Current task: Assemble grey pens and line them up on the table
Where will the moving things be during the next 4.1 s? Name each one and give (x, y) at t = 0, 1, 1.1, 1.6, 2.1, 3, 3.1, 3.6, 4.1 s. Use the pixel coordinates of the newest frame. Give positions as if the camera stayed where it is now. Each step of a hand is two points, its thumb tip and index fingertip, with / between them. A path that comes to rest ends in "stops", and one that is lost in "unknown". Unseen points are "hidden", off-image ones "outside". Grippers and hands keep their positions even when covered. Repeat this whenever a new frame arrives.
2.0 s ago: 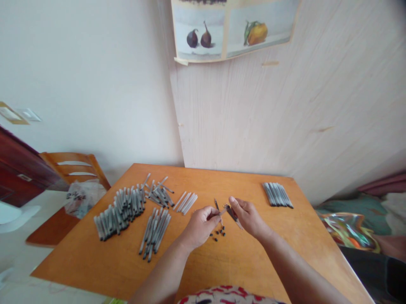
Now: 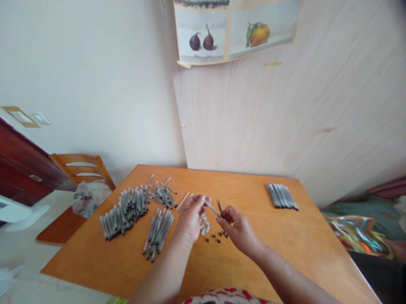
grey pen: (211, 207) (212, 210) (210, 207) (211, 209) (213, 206) (195, 206) (194, 206) (190, 207) (188, 209)
left hand: (205, 197)/(203, 199) (204, 197)/(204, 197) (204, 196)/(203, 197) (205, 198)/(205, 198) (215, 207)/(217, 208) (192, 200)/(192, 201) (192, 200)/(191, 202) (188, 199)/(186, 202) (181, 202)/(180, 205)
right hand: (219, 219)/(222, 222) (222, 219)/(221, 227) (219, 218)/(219, 224) (218, 220)/(219, 227) (220, 215)/(221, 224) (234, 239)/(233, 238) (232, 238)/(232, 237) (219, 229)/(218, 229) (208, 223)/(210, 226)

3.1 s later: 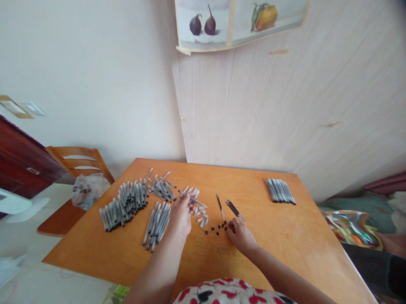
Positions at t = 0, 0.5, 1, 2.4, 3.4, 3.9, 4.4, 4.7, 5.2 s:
clear pen cap: hidden hidden (205, 217) (210, 205) (211, 202) (213, 201) (213, 201) (212, 201) (222, 201)
left hand: (191, 193)/(190, 195) (187, 193)/(186, 195) (180, 196)/(179, 199) (186, 189)/(186, 192) (192, 191)/(193, 194) (194, 190)/(194, 192) (195, 190)/(195, 193) (193, 189)/(193, 192) (199, 192)/(199, 192)
right hand: (230, 230)/(230, 229) (218, 221)/(216, 222) (206, 216)/(209, 219) (211, 206)/(210, 208) (211, 203)/(211, 206) (212, 202)/(212, 206) (213, 201)/(212, 205) (212, 200)/(211, 202) (222, 200)/(223, 205)

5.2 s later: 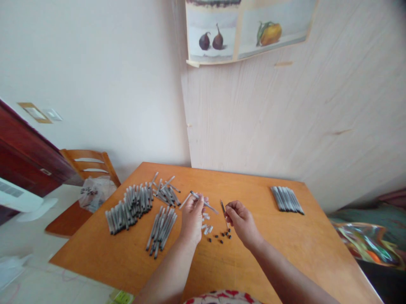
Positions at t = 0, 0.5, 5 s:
grey pen: (204, 203) (217, 209) (283, 196)
left hand: (204, 198)/(204, 198) (219, 213)/(221, 210) unknown
right hand: (227, 206)/(228, 212) (225, 211)/(227, 217) (287, 210)/(286, 212)

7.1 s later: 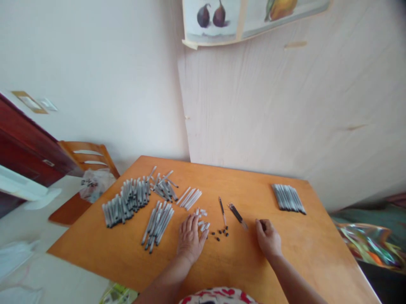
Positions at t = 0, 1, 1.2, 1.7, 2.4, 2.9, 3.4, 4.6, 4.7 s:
grey pen barrel: (188, 197) (188, 197) (188, 197) (188, 197) (188, 198) (189, 204) (185, 207) (183, 209) (183, 210)
left hand: (204, 231)/(199, 217) (190, 222)/(187, 213) (187, 219)/(185, 210) (187, 210)/(188, 204) (192, 210)/(191, 210) (190, 210)/(192, 205) (188, 212)/(187, 206) (185, 210)/(187, 208) (185, 209)/(188, 207)
right hand: (258, 223)/(258, 226) (255, 220)/(256, 225) (255, 220)/(256, 225) (254, 220)/(256, 226) (254, 220)/(256, 227) (254, 219)/(256, 226) (234, 217)/(234, 220) (229, 213)/(229, 216) (229, 211)/(229, 214)

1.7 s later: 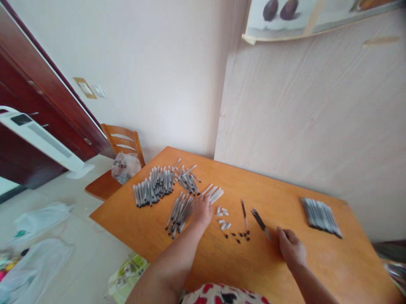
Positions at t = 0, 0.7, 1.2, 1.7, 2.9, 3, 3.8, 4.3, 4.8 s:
grey pen barrel: (209, 193) (210, 193) (211, 199) (209, 201) (208, 203) (208, 204) (217, 213) (218, 216) (222, 217)
black ink refill: hidden hidden hidden hidden (251, 207) (253, 205) (239, 213) (238, 215) (232, 215)
left hand: (209, 205)/(210, 199) (214, 206)/(212, 206) (213, 205)/(215, 201) (214, 207)/(213, 201) (212, 205)/(213, 203) (213, 204)/(214, 203) (222, 214)/(226, 211) (221, 219)/(227, 217) (226, 221)/(232, 218)
right hand: (279, 230)/(279, 236) (279, 229)/(279, 237) (279, 229)/(279, 236) (257, 222)/(257, 225) (252, 217)/(252, 220) (254, 215)/(253, 217) (253, 215)/(254, 209) (251, 215)/(253, 211) (244, 210)/(240, 214)

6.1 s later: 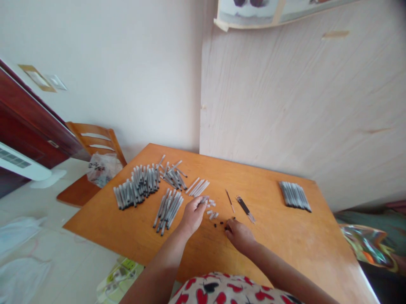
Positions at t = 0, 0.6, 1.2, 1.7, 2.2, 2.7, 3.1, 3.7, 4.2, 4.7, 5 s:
grey pen barrel: (201, 203) (211, 203) (216, 203) (217, 202) (217, 201) (217, 203) (217, 204) (218, 204) (219, 206) (220, 206) (215, 197)
small black pen tip: (226, 228) (224, 204) (224, 201) (224, 199) (225, 196) (222, 201) (222, 202) (222, 203) (222, 205) (222, 199) (222, 196)
left hand: (207, 202)/(210, 199) (216, 205)/(220, 201) (222, 203)/(225, 202) (221, 203)/(223, 200) (216, 205)/(221, 201) (215, 207)/(222, 205) (215, 208)/(222, 207) (216, 208)/(220, 210) (218, 210)/(222, 211) (220, 209)/(222, 213) (217, 201)/(223, 198)
right hand: (229, 232)/(228, 230) (226, 208)/(227, 211) (226, 202)/(228, 206) (226, 201)/(228, 203) (227, 202)/(226, 200) (225, 205)/(224, 206) (225, 207)/(223, 208) (224, 207)/(222, 209) (224, 207)/(224, 212) (222, 205)/(228, 215) (228, 199)/(228, 210)

